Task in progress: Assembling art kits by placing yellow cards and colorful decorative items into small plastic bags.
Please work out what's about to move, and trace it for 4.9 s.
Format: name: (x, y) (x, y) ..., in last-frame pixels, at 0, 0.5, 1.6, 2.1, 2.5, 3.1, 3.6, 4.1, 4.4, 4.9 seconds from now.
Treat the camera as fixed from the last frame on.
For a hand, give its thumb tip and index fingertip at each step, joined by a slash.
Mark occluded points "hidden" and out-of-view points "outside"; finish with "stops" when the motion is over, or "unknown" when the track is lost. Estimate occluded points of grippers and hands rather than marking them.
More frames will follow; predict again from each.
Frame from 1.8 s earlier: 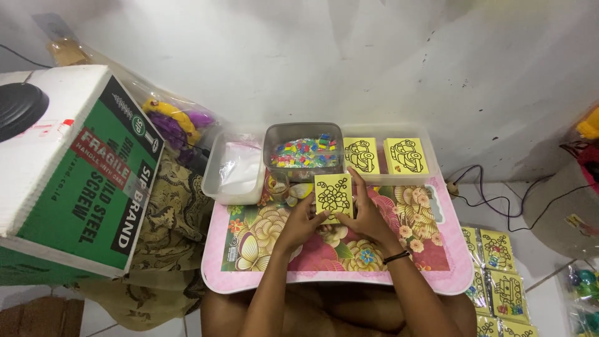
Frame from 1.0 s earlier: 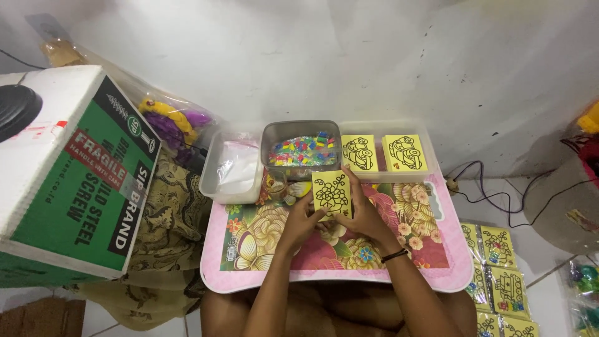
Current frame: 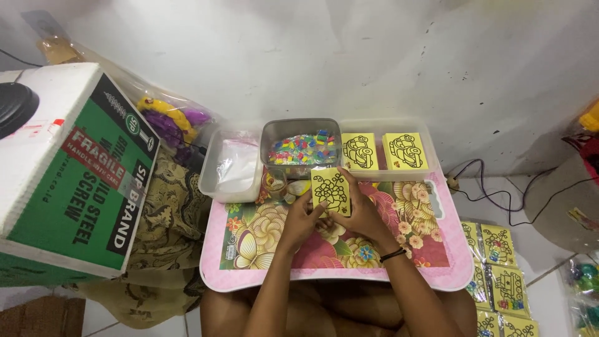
left hand: (326, 204)/(324, 187) (326, 207)/(324, 192) (326, 209)/(327, 201) (324, 210)/(327, 203) (332, 218)/(323, 195) (313, 202)/(312, 191) (314, 199)/(316, 196) stops
right hand: (332, 217)/(338, 166) (340, 204)/(357, 156) (333, 216)/(343, 168) (352, 192)/(371, 159) (350, 196)/(369, 159) (340, 203)/(356, 156) (340, 204)/(357, 158) (348, 197)/(366, 158) (374, 181)/(377, 167) (384, 181)/(375, 182)

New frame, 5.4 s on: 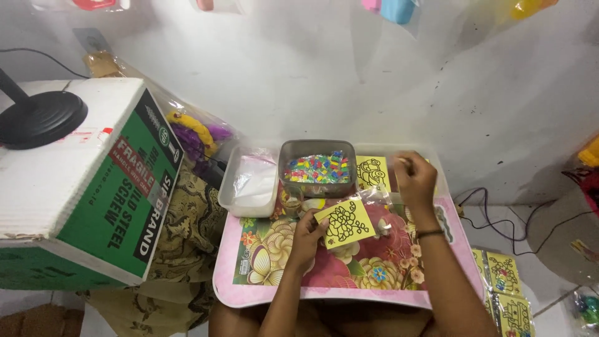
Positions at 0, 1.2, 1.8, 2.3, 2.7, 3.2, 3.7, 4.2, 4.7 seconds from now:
yellow flower card in clear plastic bag: (345, 222) (340, 220) (339, 219) (341, 223) (343, 226) (345, 229) (349, 237) (358, 242) (353, 239)
small packet of colorful pieces: hidden hidden (392, 176) (381, 210) (377, 217) (366, 221) (357, 240) (354, 237) (353, 242)
left hand: (328, 217)/(331, 216) (322, 218)/(327, 213) (319, 218)/(320, 206) (326, 219)/(328, 217) (329, 221)/(330, 220) (331, 226)/(330, 220) (334, 228)/(336, 222) (344, 245)/(343, 235) (335, 238)/(337, 226)
right hand: (396, 162)/(394, 159) (313, 183)/(309, 181) (404, 180)/(398, 175) (391, 211)/(387, 207) (386, 214)/(383, 209) (377, 218)/(382, 203) (365, 237)/(365, 210) (366, 232)/(373, 241) (361, 234)/(372, 244)

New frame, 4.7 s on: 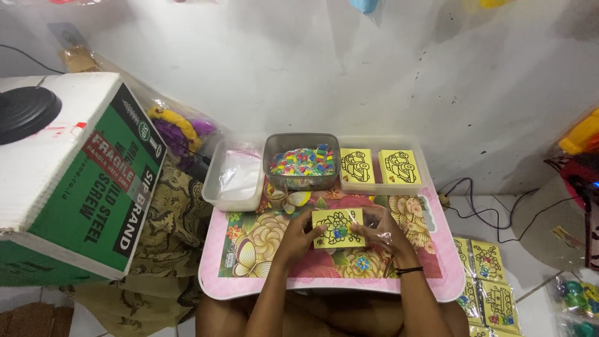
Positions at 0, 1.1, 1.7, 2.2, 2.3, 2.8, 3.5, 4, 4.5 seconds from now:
right hand: (345, 223)/(356, 233) (348, 232)/(355, 229) (352, 230)/(354, 230) (351, 235)/(350, 226) (351, 230)/(349, 219) (351, 238)/(352, 229) (348, 234)/(349, 221) (347, 235)/(349, 223) (345, 230)/(353, 225)

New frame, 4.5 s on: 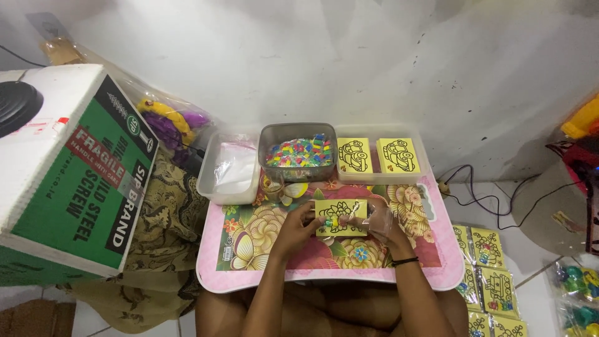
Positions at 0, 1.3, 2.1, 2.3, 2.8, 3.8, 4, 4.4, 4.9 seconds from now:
yellow flower card in clear plastic bag: (341, 218) (339, 219) (342, 220) (341, 216) (338, 194) (341, 201) stops
small packet of colorful pieces: (330, 223) (330, 225) (335, 227) (334, 224) (340, 204) (346, 210) stops
left hand: (322, 217)/(327, 211) (321, 215)/(325, 206) (324, 221)/(327, 211) (323, 220)/(325, 206) (329, 209)/(324, 198) (331, 207)/(334, 205) (328, 207)/(333, 208) (327, 226)/(338, 210) (330, 227)/(337, 208)
right hand: (341, 221)/(349, 216) (349, 226)/(348, 220) (345, 211)/(355, 213) (356, 198)/(356, 204) (347, 208)/(351, 210) (354, 207)/(360, 210) stops

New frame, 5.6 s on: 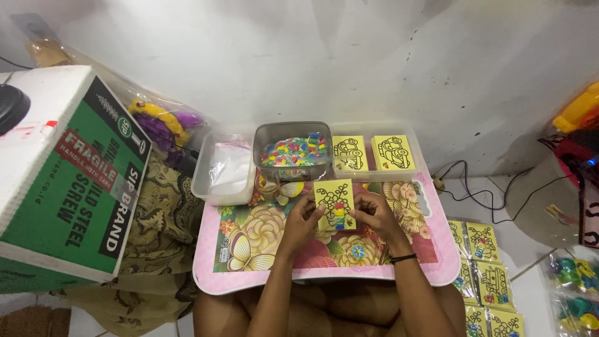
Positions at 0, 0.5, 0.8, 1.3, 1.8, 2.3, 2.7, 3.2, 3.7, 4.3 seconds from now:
yellow flower card in clear plastic bag: (335, 205) (341, 219) (339, 222) (339, 222) (339, 223) (339, 222) (338, 225) (338, 224) (334, 224) (338, 218)
small packet of colorful pieces: (340, 215) (344, 229) (343, 231) (343, 232) (342, 232) (343, 231) (342, 235) (342, 235) (338, 234) (338, 228)
left hand: (324, 205)/(326, 201) (326, 208)/(324, 200) (317, 204)/(312, 190) (316, 205)/(311, 191) (314, 202)/(313, 190) (316, 203)/(319, 198) (317, 200)/(319, 205) (312, 200)/(319, 206) (312, 201)/(314, 205) (329, 214)/(329, 204)
right hand: (349, 209)/(356, 214) (354, 206)/(369, 166) (351, 208)/(358, 171) (350, 208)/(356, 172) (349, 209)/(348, 184) (348, 208)/(348, 196) (350, 202)/(347, 200) (351, 200)/(349, 203) (351, 200)/(347, 204) (352, 197)/(352, 185)

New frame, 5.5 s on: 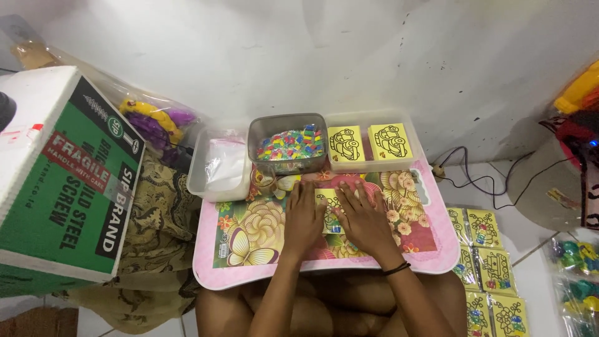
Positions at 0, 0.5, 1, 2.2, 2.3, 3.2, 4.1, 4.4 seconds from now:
yellow flower card in clear plastic bag: (330, 210) (333, 223) (344, 218) (550, 275) (551, 279) outside outside outside
small packet of colorful pieces: (335, 224) (336, 235) (348, 227) (552, 287) (552, 291) hidden hidden hidden
left hand: (325, 201)/(312, 183) (324, 217)/(325, 187) (325, 214)/(321, 189) (326, 212)/(327, 206) (326, 212)/(326, 206) (326, 209)/(325, 204) stops
right hand: (334, 211)/(337, 190) (335, 225)/(355, 178) (358, 212)/(376, 175) (574, 276)/(593, 268) (571, 279)/(594, 271) outside/(544, 333) outside/(542, 328) (502, 335)/(521, 333)

